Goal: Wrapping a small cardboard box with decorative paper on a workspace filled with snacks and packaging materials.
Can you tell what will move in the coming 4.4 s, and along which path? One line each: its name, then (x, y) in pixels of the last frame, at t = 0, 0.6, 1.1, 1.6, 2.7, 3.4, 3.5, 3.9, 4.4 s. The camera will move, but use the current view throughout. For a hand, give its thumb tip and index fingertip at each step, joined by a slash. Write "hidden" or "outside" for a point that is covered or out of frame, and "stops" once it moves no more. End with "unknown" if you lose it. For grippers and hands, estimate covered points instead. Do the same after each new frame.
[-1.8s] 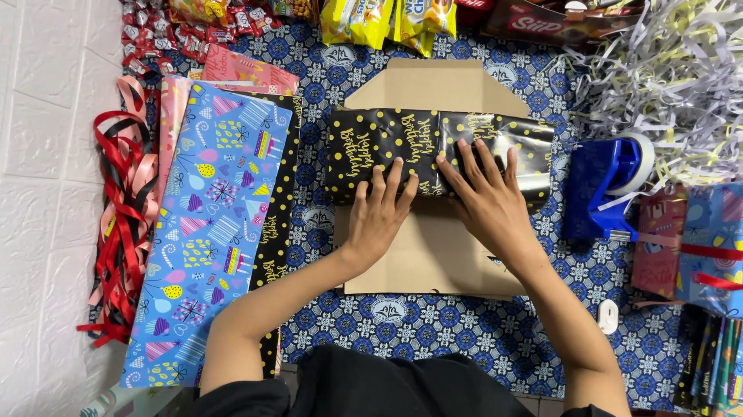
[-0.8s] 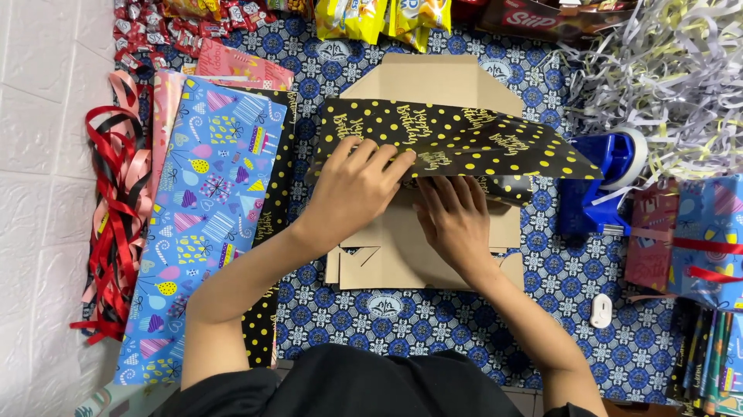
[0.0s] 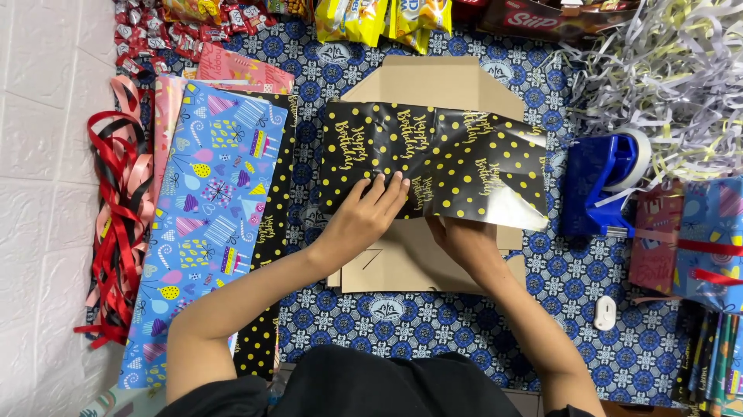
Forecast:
left hand: (387, 200)/(407, 185) (379, 201)/(406, 183) (388, 219)/(407, 185) (368, 185)/(370, 155) (326, 191)/(329, 200) (328, 178)/(323, 174) (318, 171)/(306, 151) (406, 190)/(408, 166) (396, 179)/(405, 165)
right hand: (425, 197)/(438, 206) (501, 255)/(504, 261) (429, 198)/(417, 162) (431, 193)/(419, 163) (432, 192)/(418, 164) (433, 187)/(419, 164) (433, 187)/(418, 164) (432, 186)/(420, 162) (431, 188)/(423, 160)

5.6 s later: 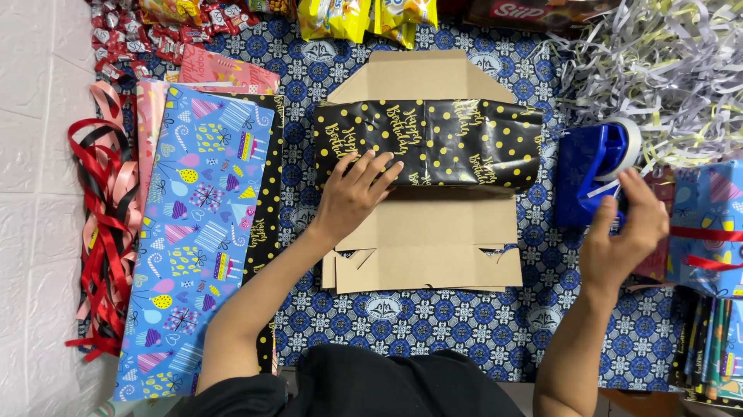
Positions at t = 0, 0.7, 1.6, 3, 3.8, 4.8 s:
piece of clear tape: hidden hidden (604, 239) (431, 203) (427, 192) (427, 191)
right hand: (611, 193)/(619, 175) (616, 201)/(603, 213) (618, 236)/(607, 245) (427, 216)/(430, 193) (417, 191)/(424, 193) (417, 190)/(426, 197)

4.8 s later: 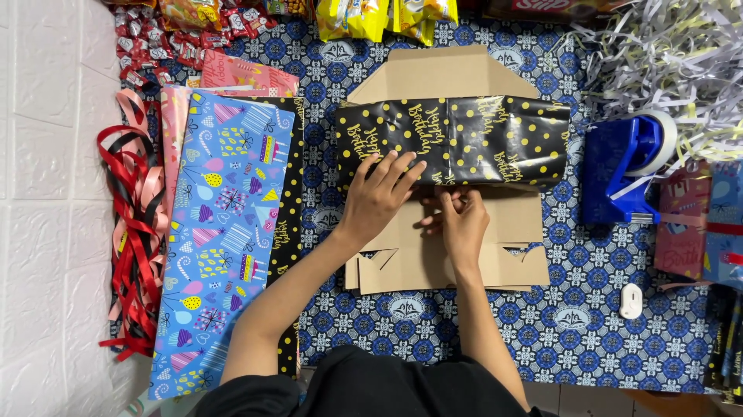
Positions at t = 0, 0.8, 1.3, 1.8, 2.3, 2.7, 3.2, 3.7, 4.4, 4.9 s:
right hand: (440, 191)/(450, 198) (445, 202)/(442, 205) (455, 203)/(452, 207) (441, 197)/(439, 195) (437, 194)/(437, 195) (439, 191)/(434, 194) (436, 197)/(435, 200) (444, 204)/(442, 209) (444, 195)/(441, 195) (445, 199)/(441, 201)

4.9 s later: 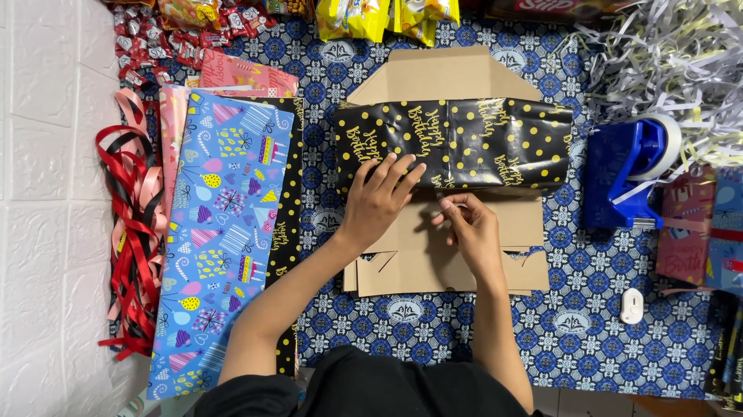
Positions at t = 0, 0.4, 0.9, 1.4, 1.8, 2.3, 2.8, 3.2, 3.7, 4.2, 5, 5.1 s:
box in black polka-dot birthday wrapping paper: (453, 144) (452, 144) (452, 144) (452, 144) (453, 144) (453, 144) (453, 144) (452, 145) (452, 144) (452, 145) (457, 117) (459, 113)
left hand: (410, 187)/(422, 163) (409, 188)/(422, 164) (410, 188)/(421, 165) (410, 187)/(422, 164) (411, 187)/(422, 164) (410, 187)/(422, 164) (410, 189)/(422, 164) (409, 189)/(421, 165) (409, 189)/(422, 165) (411, 189)/(424, 164) (420, 135)/(423, 102) (421, 126)/(424, 93)
right hand: (445, 202)/(441, 204) (448, 209)/(445, 210) (443, 197)/(441, 197) (441, 190)/(439, 197) (442, 194)/(442, 203) (446, 198)/(449, 198) (444, 200)/(438, 194) (449, 199)/(437, 193) (485, 187)/(490, 171) (467, 188)/(468, 148) (481, 127)/(487, 92) (481, 115)/(496, 72)

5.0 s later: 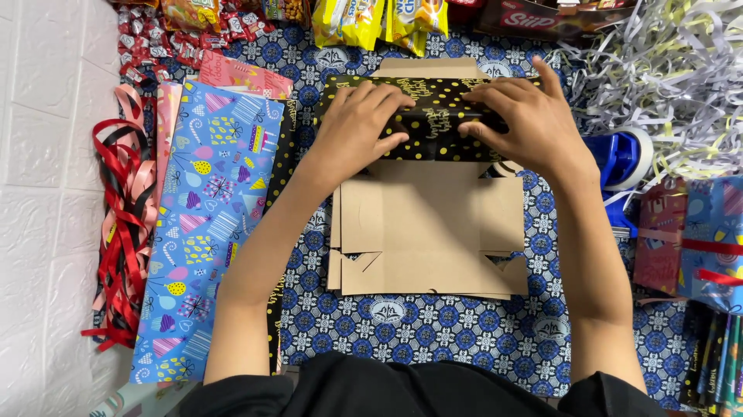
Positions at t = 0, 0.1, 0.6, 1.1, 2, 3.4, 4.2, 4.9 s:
box in black polka-dot birthday wrapping paper: (439, 119) (440, 115) (445, 113) (440, 122) (429, 153) (424, 178) (431, 176) (431, 182)
left hand: (404, 136)/(407, 103) (406, 127)/(409, 95) (406, 123)/(409, 92) (404, 144)/(407, 109) (391, 219)/(398, 216) (415, 262)/(401, 217) (392, 152)/(401, 130) (408, 268)/(415, 258)
right hand: (461, 128)/(468, 97) (461, 117)/(475, 77) (442, 170)/(429, 144) (485, 154)/(482, 136) (459, 144)/(466, 109) (481, 173)/(484, 153) (450, 263)/(437, 241) (497, 176)/(488, 156)

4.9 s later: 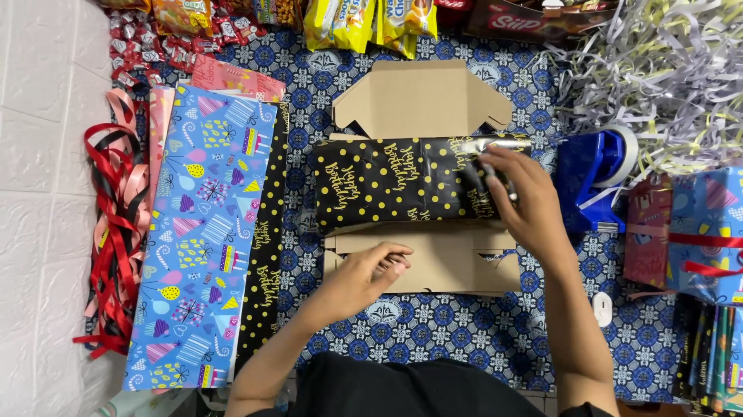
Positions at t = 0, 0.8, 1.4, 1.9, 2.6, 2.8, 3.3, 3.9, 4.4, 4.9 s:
box in black polka-dot birthday wrapping paper: (423, 182) (399, 190) (406, 201) stops
left hand: (402, 267)/(409, 257) (372, 194)/(358, 158) (394, 151)/(384, 117) (391, 151)/(384, 128) (355, 181)/(348, 149) (379, 307)/(353, 217) (355, 290)/(376, 249) (380, 306)/(391, 262) (377, 145)/(366, 112) (392, 148)/(392, 131)
right hand: (487, 174)/(478, 155) (440, 225)/(441, 199) (455, 160)/(463, 133) (438, 152)/(437, 136) (477, 192)/(475, 162) (445, 296)/(472, 224) (393, 324)/(392, 273) (424, 343)/(408, 314) (467, 150)/(471, 120) (441, 146)/(435, 129)

